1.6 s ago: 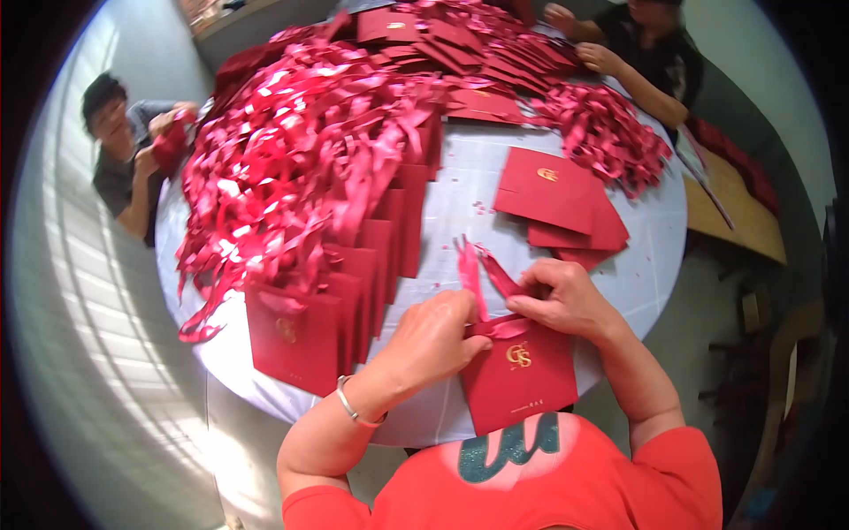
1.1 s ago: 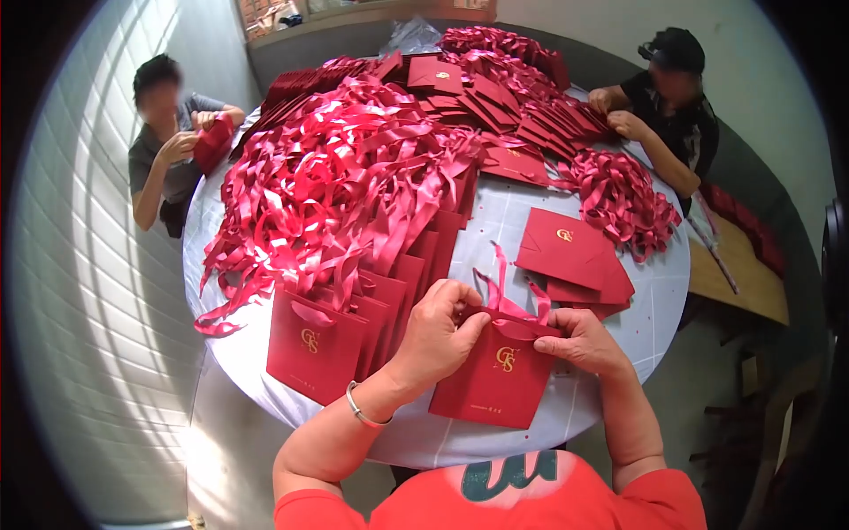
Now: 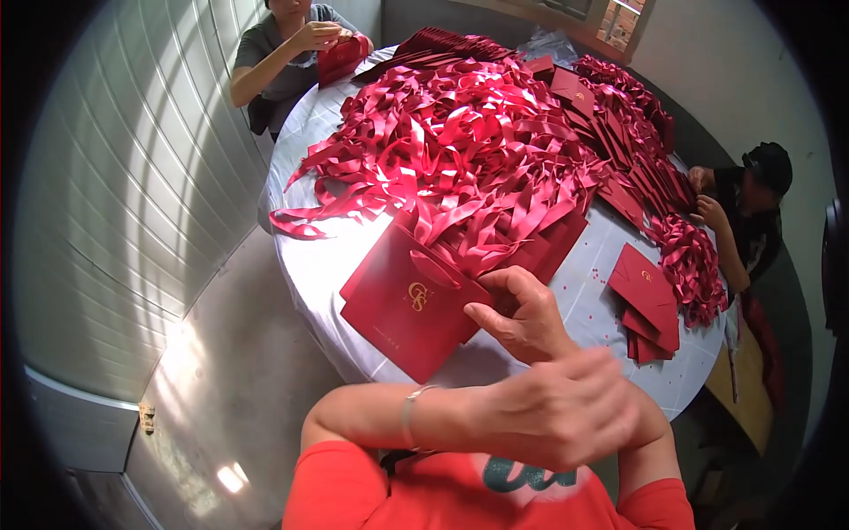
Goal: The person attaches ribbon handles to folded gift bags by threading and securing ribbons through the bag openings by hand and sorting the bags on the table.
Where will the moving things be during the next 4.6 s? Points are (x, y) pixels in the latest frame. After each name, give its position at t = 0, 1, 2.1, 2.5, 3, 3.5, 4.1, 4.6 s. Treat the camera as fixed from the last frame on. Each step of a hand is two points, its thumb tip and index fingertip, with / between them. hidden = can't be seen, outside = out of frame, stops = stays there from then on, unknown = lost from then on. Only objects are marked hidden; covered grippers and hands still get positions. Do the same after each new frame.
red gift bag with gold logo: (414, 301) (435, 291) (499, 196) (506, 198) (499, 203) (499, 204) (503, 200) (496, 206)
stack of red gift bags with ribbon handles: (511, 265) (513, 272) (557, 229) (562, 233) (566, 220) (557, 217) (558, 201) (559, 206)
left hand: (595, 429)/(620, 404) (437, 301)/(415, 232) (494, 232)/(456, 164) (427, 359)/(411, 291) (483, 328)/(477, 269) (502, 292)/(488, 258) (513, 279)/(505, 258) (501, 277)/(488, 270)
right hand: (468, 305)/(481, 279) (509, 303)/(532, 267) (546, 202)/(554, 183) (555, 202)/(564, 186) (545, 219)/(585, 185) (570, 214)/(586, 206) (565, 203)/(579, 197) (649, 251)/(652, 244)

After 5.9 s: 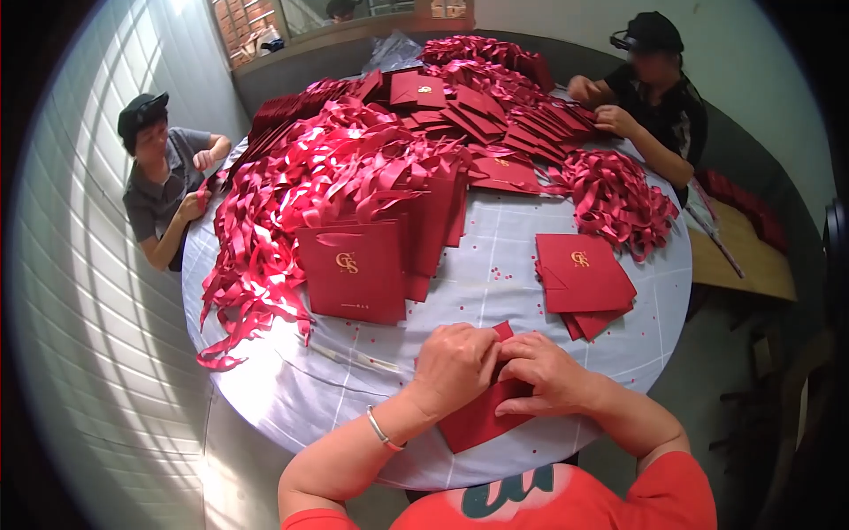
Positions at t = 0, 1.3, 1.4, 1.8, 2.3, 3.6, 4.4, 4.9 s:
red gift bag with gold logo: (475, 391) (493, 414) (490, 418) (491, 417) (491, 413) (494, 421) stops
pink satin ribbon: hidden hidden hidden hidden (486, 337) (555, 361) (568, 331) (570, 334)
left hand: (495, 346)/(493, 342) (496, 362)/(496, 343) (493, 367)/(493, 352) (491, 362)/(491, 356) (494, 338)/(484, 360) (484, 373)/(502, 361) (495, 376)/(508, 376) (493, 378)/(506, 377)
right hand: (503, 411)/(505, 381) (514, 362)/(511, 345) (521, 352)/(520, 336) (585, 226)/(591, 215) (519, 379)/(501, 368) (563, 335)/(557, 329) (521, 379)/(523, 373) (511, 384)/(513, 377)

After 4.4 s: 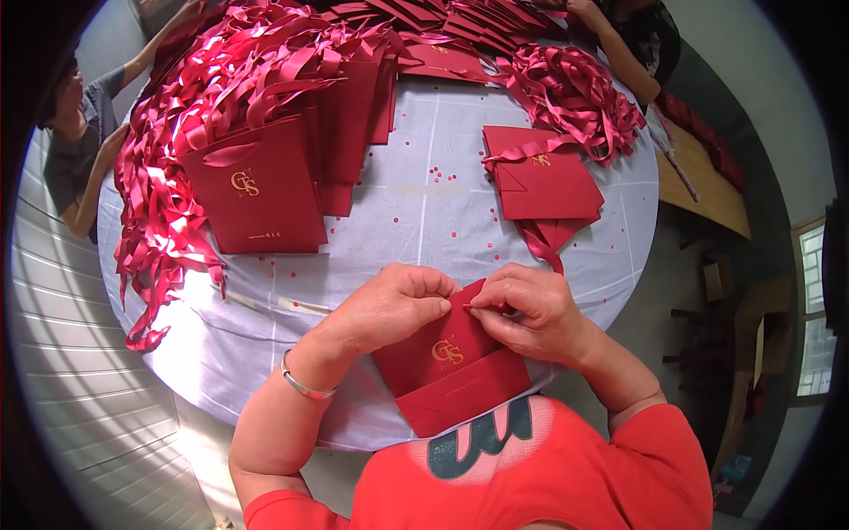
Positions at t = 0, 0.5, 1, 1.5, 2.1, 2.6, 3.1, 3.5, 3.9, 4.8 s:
red gift bag with gold logo: (451, 360) (451, 365) (460, 370) (473, 373) (475, 374) (460, 368) stops
pink satin ribbon: (539, 248) (541, 251) (519, 312) (529, 295) (499, 324) (498, 315) (545, 302) (557, 301) (563, 320) (453, 281)
left hand: (447, 307)/(463, 303) (446, 309)/(461, 306) (468, 317)/(460, 311) (472, 323)/(461, 314) (470, 319)/(460, 312) (455, 306)/(444, 293) (454, 309)/(443, 298) (454, 310)/(443, 302) (451, 309)/(442, 300) (435, 307)/(451, 298)
right hand: (482, 310)/(483, 303) (468, 316)/(471, 307) (473, 294)/(467, 289) (452, 301)/(439, 286) (441, 237)/(448, 228) (521, 253)/(535, 243) (621, 234)/(617, 222) (644, 235)/(653, 219) (679, 307)/(677, 225) (478, 298)/(478, 281)

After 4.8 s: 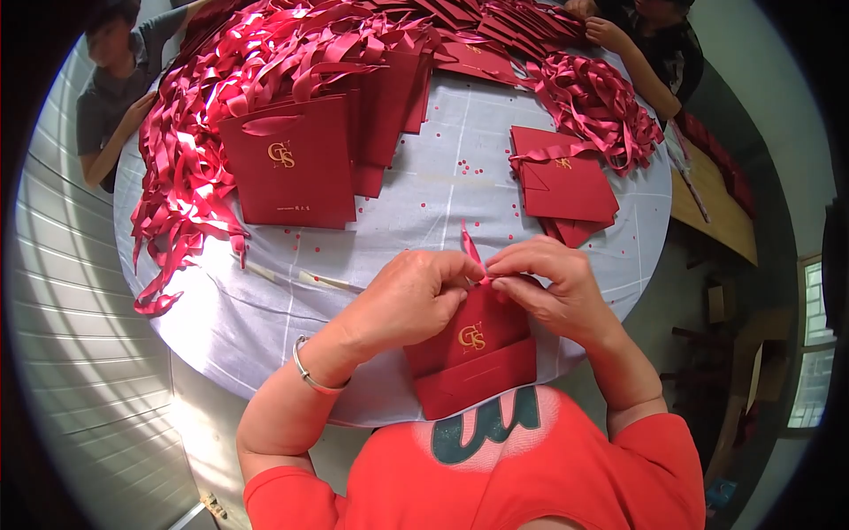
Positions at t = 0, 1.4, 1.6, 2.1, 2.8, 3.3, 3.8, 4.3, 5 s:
pink satin ribbon: (478, 265) (473, 268) (474, 268) (471, 256) (503, 321) (492, 336) (489, 324) (491, 277) (497, 279)
left hand: (457, 289)/(472, 282) (417, 300)/(428, 307) (420, 301)/(429, 307) (420, 303)/(429, 309) (442, 316)/(453, 308) (431, 325)/(437, 318) (437, 319)/(439, 314) (451, 298)/(448, 303) (440, 315)/(450, 308)
right hand: (499, 283)/(501, 267) (451, 320)/(451, 312) (448, 318)/(452, 313) (438, 315)/(442, 304) (523, 267)/(514, 265) (453, 293)/(432, 278) (538, 341)/(534, 323) (504, 272)/(523, 265) (494, 276)/(519, 270)

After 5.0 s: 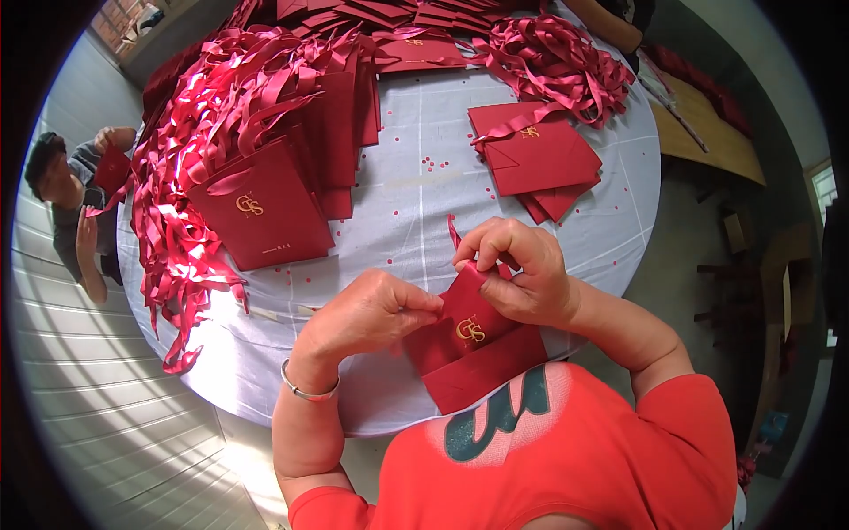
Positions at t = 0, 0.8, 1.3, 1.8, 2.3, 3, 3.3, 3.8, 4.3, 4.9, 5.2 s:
red gift bag with gold logo: (472, 338) (466, 340) (468, 337) (467, 342) (474, 339) (477, 341) (479, 342) (475, 343) (422, 356) (407, 343) (404, 343)
pink satin ribbon: (475, 272) (475, 322) (485, 360) (492, 377) (489, 389) (472, 364) (470, 333) (467, 315) (455, 340) (447, 341) (464, 318)
left hand: (430, 318)/(440, 309) (433, 321)/(444, 318) (430, 321)/(433, 317) (424, 322)/(433, 319) (426, 326)/(435, 323) (421, 327)/(428, 326) (418, 325)/(430, 322) (418, 307)/(425, 283) (420, 277)/(433, 272) (393, 321)/(370, 281) (393, 323)/(369, 280)
right hand: (468, 271)/(488, 262) (469, 329)/(490, 310) (473, 362)/(499, 348) (460, 268)/(451, 263) (423, 302)/(411, 288) (429, 292)/(416, 276) (422, 231)/(416, 212) (508, 291)/(510, 273) (534, 302)/(533, 292) (511, 277)/(508, 270) (500, 275)/(498, 270)

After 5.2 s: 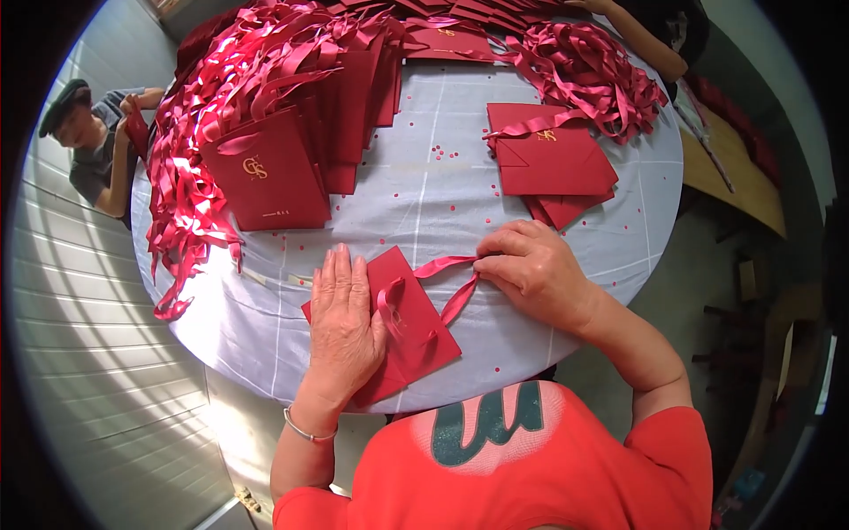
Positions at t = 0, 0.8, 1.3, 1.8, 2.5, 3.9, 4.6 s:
red gift bag with gold logo: (382, 326) (383, 324) (383, 325) (393, 327) (413, 310) (433, 312) (434, 319)
pink satin ribbon: (444, 311) (449, 302) (457, 296) (465, 313) (456, 217) stops
pink satin ribbon: (533, 125) (533, 125) (533, 125) (533, 125) (533, 125) (550, 190) (537, 201)
left hand: (376, 304)/(359, 257) (412, 303)/(347, 248) (395, 316)/(358, 250) (447, 387)/(407, 305) (384, 306)/(354, 253) (430, 255)/(427, 246) (432, 261)/(433, 253)
right hand: (489, 274)/(488, 268) (491, 276)/(476, 258) (519, 252)/(508, 237) (519, 309)/(510, 296) (516, 80)/(514, 50) (479, 267)/(474, 255) (469, 273)/(467, 264)

